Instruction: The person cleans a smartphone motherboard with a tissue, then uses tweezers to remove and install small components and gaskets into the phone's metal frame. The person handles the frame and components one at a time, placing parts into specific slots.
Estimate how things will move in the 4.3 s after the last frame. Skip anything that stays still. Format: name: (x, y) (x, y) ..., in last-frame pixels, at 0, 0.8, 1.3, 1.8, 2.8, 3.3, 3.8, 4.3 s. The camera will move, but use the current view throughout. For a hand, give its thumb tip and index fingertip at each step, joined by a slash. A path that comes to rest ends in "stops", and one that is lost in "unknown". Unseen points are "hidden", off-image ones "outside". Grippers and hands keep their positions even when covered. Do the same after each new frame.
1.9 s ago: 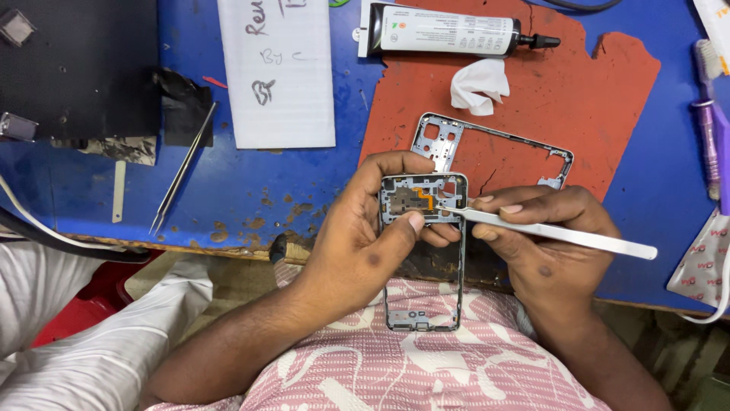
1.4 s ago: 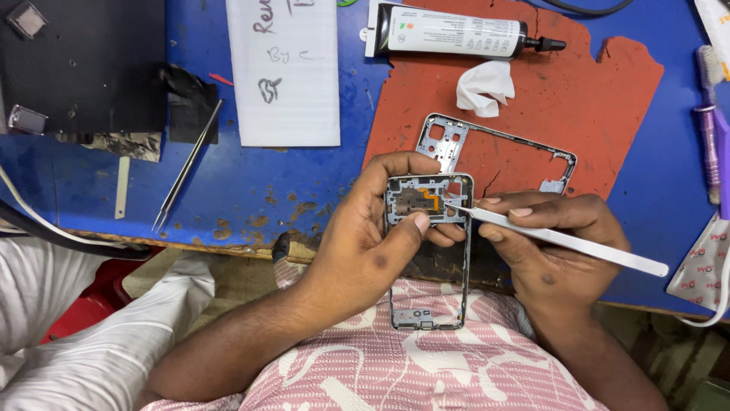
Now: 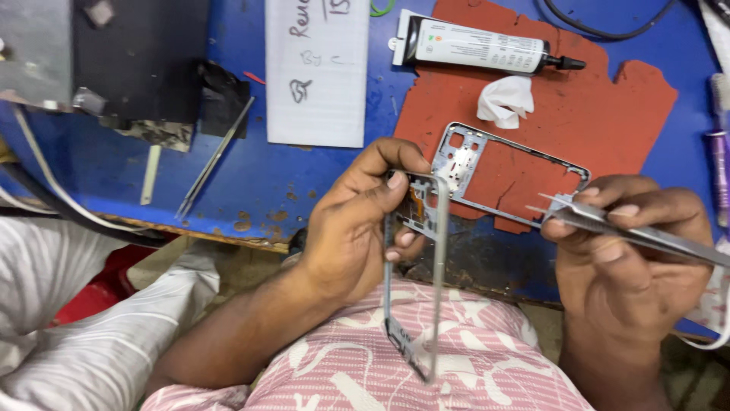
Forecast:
silver metal phone frame: (415, 268) (401, 284) (396, 284) (397, 276) (421, 296) (425, 299) stops
long steel tweezers: (639, 234) (572, 280) (585, 272) (588, 255) (577, 236) (583, 260) (581, 295) (573, 210)
black film component with orange flex cable: (415, 205) (416, 230) (410, 229) (411, 225) (453, 255) (453, 258) stops
left hand: (404, 176)/(422, 165) (392, 186)/(420, 210) (386, 189)/(414, 209) (392, 183)/(425, 209) (425, 209)/(495, 202) (439, 209)/(496, 198) (450, 222)/(489, 196) (452, 220)/(498, 218)
right hand: (605, 239)/(616, 233) (509, 273)/(527, 252) (530, 265)/(545, 247) (538, 253)/(547, 236) (517, 250)/(545, 218) (511, 268)/(531, 244) (495, 277)/(524, 251) (514, 242)/(537, 211)

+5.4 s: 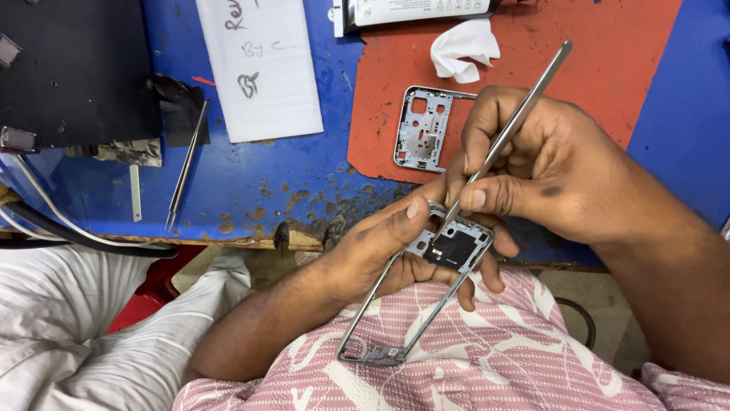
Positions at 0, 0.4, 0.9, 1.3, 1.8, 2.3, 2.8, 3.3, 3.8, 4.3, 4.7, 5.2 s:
silver metal phone frame: (417, 285) (418, 287) (417, 287) (417, 288) (410, 290) (405, 290) (405, 288) (403, 286) (402, 286) (415, 258) (428, 258) (430, 255)
long steel tweezers: (503, 139) (502, 142) (502, 146) (505, 150) (519, 143) (510, 147) (515, 144) (500, 161) (501, 164) (508, 207) (459, 268) (442, 267)
black film component with orange flex cable: (453, 249) (454, 252) (454, 253) (456, 253) (447, 250) (445, 252) (445, 248) (442, 244) (443, 245) (403, 189) stops
left hand: (414, 193)/(484, 200) (416, 195)/(484, 200) (417, 194)/(486, 196) (420, 195)/(489, 197) (414, 195)/(489, 183) (415, 196)/(488, 194) (411, 193)/(484, 180) (404, 189)/(470, 160) (401, 188)/(468, 155) (337, 173)/(430, 127) (347, 221)/(433, 128) (364, 237)/(436, 122)
right hand: (470, 193)/(477, 171) (474, 193)/(480, 173) (476, 194)/(485, 175) (480, 198)/(489, 178) (484, 199)/(494, 174) (483, 193)/(493, 173) (481, 196)/(498, 174) (466, 208)/(477, 185) (466, 205)/(479, 189) (489, 194)/(482, 186) (421, 210)/(427, 193) (418, 218)/(431, 197)

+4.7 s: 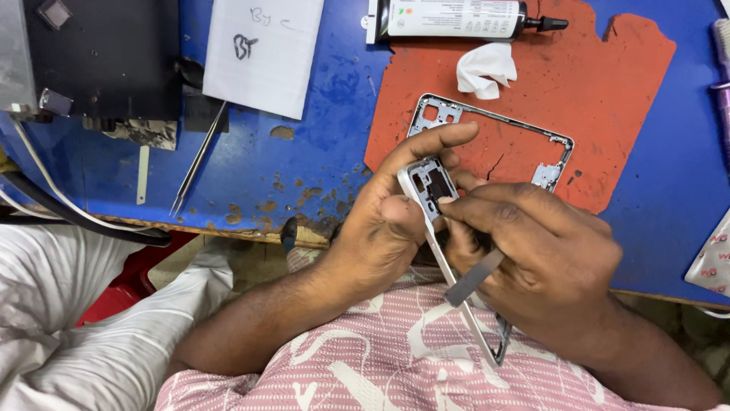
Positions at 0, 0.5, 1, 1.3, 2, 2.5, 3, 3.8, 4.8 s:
silver metal phone frame: (456, 257) (459, 254) (459, 256) (456, 263) (466, 267) (467, 266) (467, 261) (477, 259) (479, 259)
long steel tweezers: (484, 268) (466, 267) (461, 254) (468, 243) (483, 226) (486, 223) (507, 262) (515, 237) (520, 225)
black film component with orange flex cable: (438, 186) (438, 187) (441, 189) (440, 194) (451, 195) (454, 197) (454, 194) (461, 197) (465, 196)
left hand: (390, 215)/(459, 137) (408, 230)/(463, 131) (421, 234)/(462, 136) (413, 228)/(464, 136) (428, 219)/(471, 138) (440, 220)/(466, 135) (426, 234)/(460, 123) (450, 246)/(465, 133) (453, 244)/(466, 130)
right hand: (447, 213)/(457, 196) (443, 220)/(460, 200) (451, 211)/(465, 203) (443, 208)/(467, 204) (456, 218)/(473, 207) (458, 220)/(473, 207) (449, 234)/(459, 206) (463, 220)/(471, 209) (468, 216)/(476, 208)

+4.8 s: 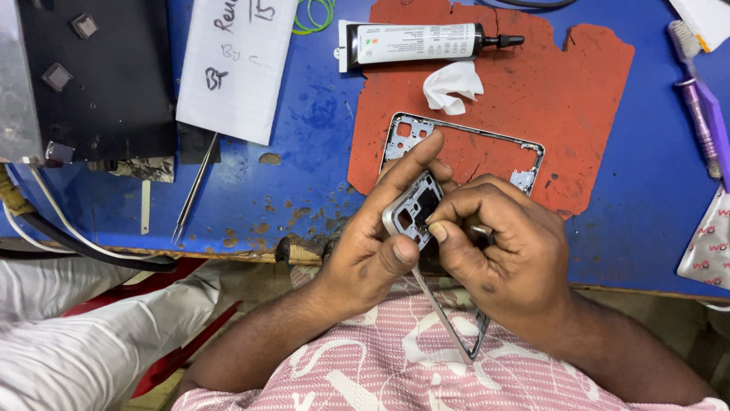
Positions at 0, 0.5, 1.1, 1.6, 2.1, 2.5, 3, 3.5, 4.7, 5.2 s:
silver metal phone frame: (438, 264) (440, 264) (439, 263) (435, 257) (442, 263) (443, 262) (440, 259) (434, 248) (437, 252) (438, 245)
long steel tweezers: (484, 231) (485, 225) (487, 224) (481, 252) (467, 255) (485, 235) (508, 233) (505, 237) (506, 223) (504, 227)
left hand: (401, 251)/(428, 144) (406, 252)/(427, 151) (406, 252)/(428, 152) (402, 265)/(423, 145) (417, 274)/(429, 150) (422, 272)/(430, 153) (423, 279)/(429, 152) (413, 287)/(421, 137) (418, 292)/(420, 145) (421, 284)/(419, 142)
right hand: (435, 224)/(443, 216) (438, 224)/(447, 219) (438, 223)/(445, 220) (426, 230)/(432, 203) (426, 223)/(449, 213) (442, 216)/(451, 211) (449, 216)/(454, 211) (433, 239)/(442, 200) (450, 221)/(444, 209) (442, 219)/(444, 206)

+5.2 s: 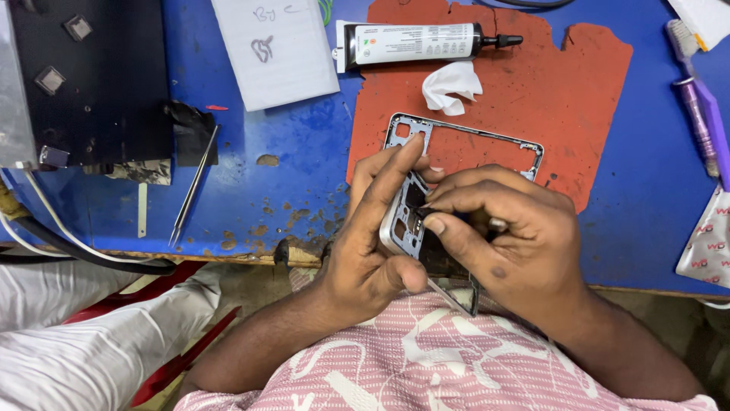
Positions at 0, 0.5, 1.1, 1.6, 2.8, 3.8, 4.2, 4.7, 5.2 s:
silver metal phone frame: (431, 245) (438, 248) (432, 247) (432, 249) (349, 221) (462, 100) (458, 99) (450, 92) (467, 108)
long steel tweezers: (496, 226) (510, 219) (490, 205) (478, 218) (451, 279) (481, 244) (467, 258) (469, 231) (459, 256)
black film component with orange flex cable: (420, 208) (428, 205) (422, 200) (421, 200) hidden (423, 193) (426, 197) (410, 184) (416, 200)
left hand: (415, 285)/(410, 142) (420, 281)/(414, 151) (410, 261)/(410, 143) (407, 253)/(409, 145) (368, 130)/(459, 155) (410, 202)/(414, 145) (408, 205)/(419, 146) (400, 194)/(396, 132) (396, 200)/(401, 135)
right hand: (434, 219)/(436, 206) (446, 216)/(446, 209) (439, 216)/(438, 197) (446, 216)/(441, 198) (427, 245)/(406, 220) (437, 195)/(449, 186) (433, 205)/(451, 197) (422, 191)/(422, 164) (426, 204)/(435, 197)

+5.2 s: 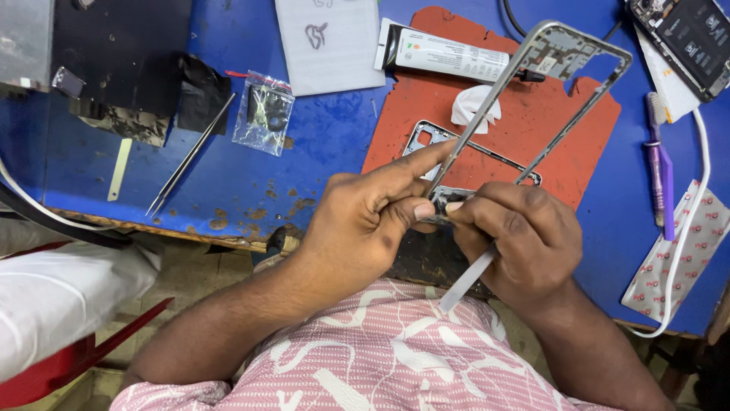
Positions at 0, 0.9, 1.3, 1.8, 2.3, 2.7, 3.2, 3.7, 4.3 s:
silver metal phone frame: (522, 128) (524, 125) (535, 145) (521, 136) (521, 164) (516, 167) (499, 164) (515, 192) (515, 190)
long steel tweezers: (481, 264) (540, 198) (517, 233) (515, 231) (490, 251) (485, 250) (504, 213) (474, 265) (471, 289)
black film component with orange flex cable: (444, 205) (452, 174) (451, 187) (456, 180) (444, 192) (444, 197) (447, 189) (454, 202) (462, 218)
right hand: (449, 211)/(469, 205) (464, 179)/(478, 164) (466, 187)/(482, 185) (455, 191)/(486, 162) (448, 193)/(465, 189) (451, 196)/(472, 179) (463, 180)/(472, 171) (452, 210)/(467, 206) (463, 230)/(458, 222)

